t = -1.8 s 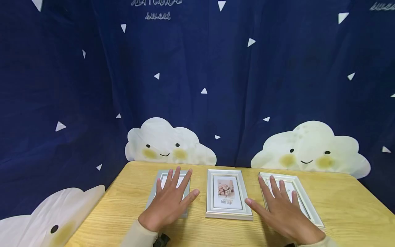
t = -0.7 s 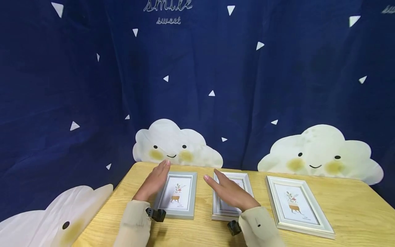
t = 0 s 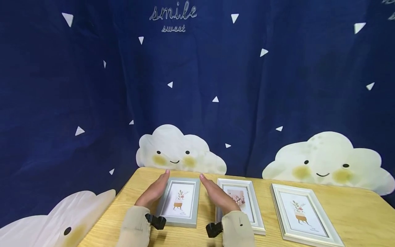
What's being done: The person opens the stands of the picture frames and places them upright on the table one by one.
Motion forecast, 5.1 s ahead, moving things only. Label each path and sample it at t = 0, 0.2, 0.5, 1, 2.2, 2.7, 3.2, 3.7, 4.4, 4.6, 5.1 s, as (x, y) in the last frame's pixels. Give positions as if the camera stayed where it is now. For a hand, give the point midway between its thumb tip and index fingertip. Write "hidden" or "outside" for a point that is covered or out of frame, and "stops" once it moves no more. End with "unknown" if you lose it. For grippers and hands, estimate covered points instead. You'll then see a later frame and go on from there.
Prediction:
gray-blue picture frame with plant print: (179, 201) (179, 201) (179, 201) (179, 199) (181, 194) (180, 192) (180, 189) (181, 186) stops
right hand: (205, 176) (203, 178) (197, 179) (199, 177) (204, 167) (204, 165) (207, 163) (207, 161) stops

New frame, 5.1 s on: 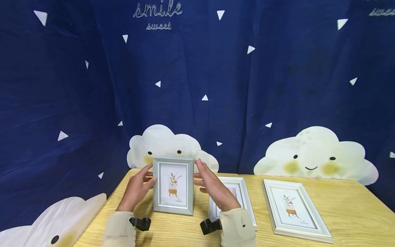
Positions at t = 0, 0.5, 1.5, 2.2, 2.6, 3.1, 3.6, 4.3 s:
gray-blue picture frame with plant print: (173, 185) (173, 185) (173, 186) (172, 180) (173, 172) (174, 166) (175, 165) (179, 167)
left hand: (157, 170) (156, 171) (157, 180) (157, 182) (156, 174) (156, 171) (156, 170) (159, 173)
right hand: (199, 160) (195, 171) (193, 186) (193, 180) (195, 171) (198, 165) (199, 163) (202, 160)

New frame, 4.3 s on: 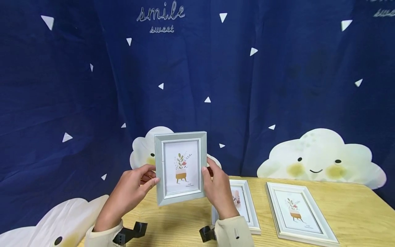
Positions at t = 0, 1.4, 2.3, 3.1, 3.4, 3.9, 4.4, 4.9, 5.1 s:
gray-blue picture frame with plant print: (181, 168) (190, 176) (189, 177) stops
left hand: (161, 175) (172, 198) (170, 205) (164, 197) (162, 194) (161, 190) stops

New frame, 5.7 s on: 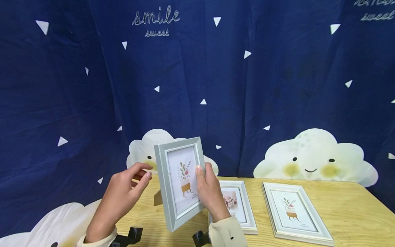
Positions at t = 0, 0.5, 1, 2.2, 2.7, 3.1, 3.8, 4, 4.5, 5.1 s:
gray-blue picture frame with plant print: (183, 181) (182, 182) (179, 184) (175, 202) (175, 206) stops
left hand: (154, 172) (158, 163) (156, 162) (157, 186) (158, 194) (155, 195) (153, 190) (153, 187) (157, 192) (161, 192)
right hand: (199, 166) (198, 167) (195, 168) (191, 188) (190, 193) (190, 195) (192, 186) (192, 179) (191, 172) (191, 172)

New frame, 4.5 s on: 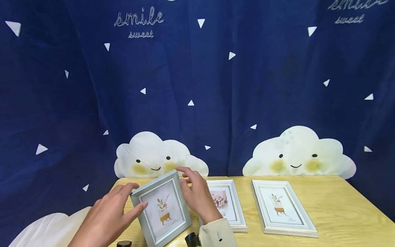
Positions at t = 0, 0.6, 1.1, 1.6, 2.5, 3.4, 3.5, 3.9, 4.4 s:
left hand: (146, 196) (150, 196) (150, 195) (150, 191) (152, 181) stops
right hand: (180, 174) (180, 174) (179, 174) (178, 174) (182, 174) (181, 178) (181, 178) (180, 181) (180, 183)

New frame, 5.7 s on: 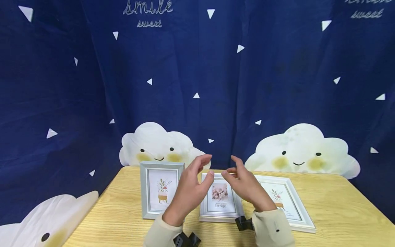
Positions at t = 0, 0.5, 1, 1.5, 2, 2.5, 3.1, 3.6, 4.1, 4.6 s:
white picture frame with pink flower photo: (220, 196) (220, 196) (220, 196) (221, 196) (221, 196) (222, 194) (225, 192) (225, 189) (226, 187) (228, 187)
left hand: (214, 163) (216, 167) (209, 173) (207, 177) (208, 177) (210, 178) (212, 176) (208, 171) stops
right hand: (228, 163) (233, 172) (236, 176) (236, 178) (236, 180) (238, 179) (244, 174) (245, 171) stops

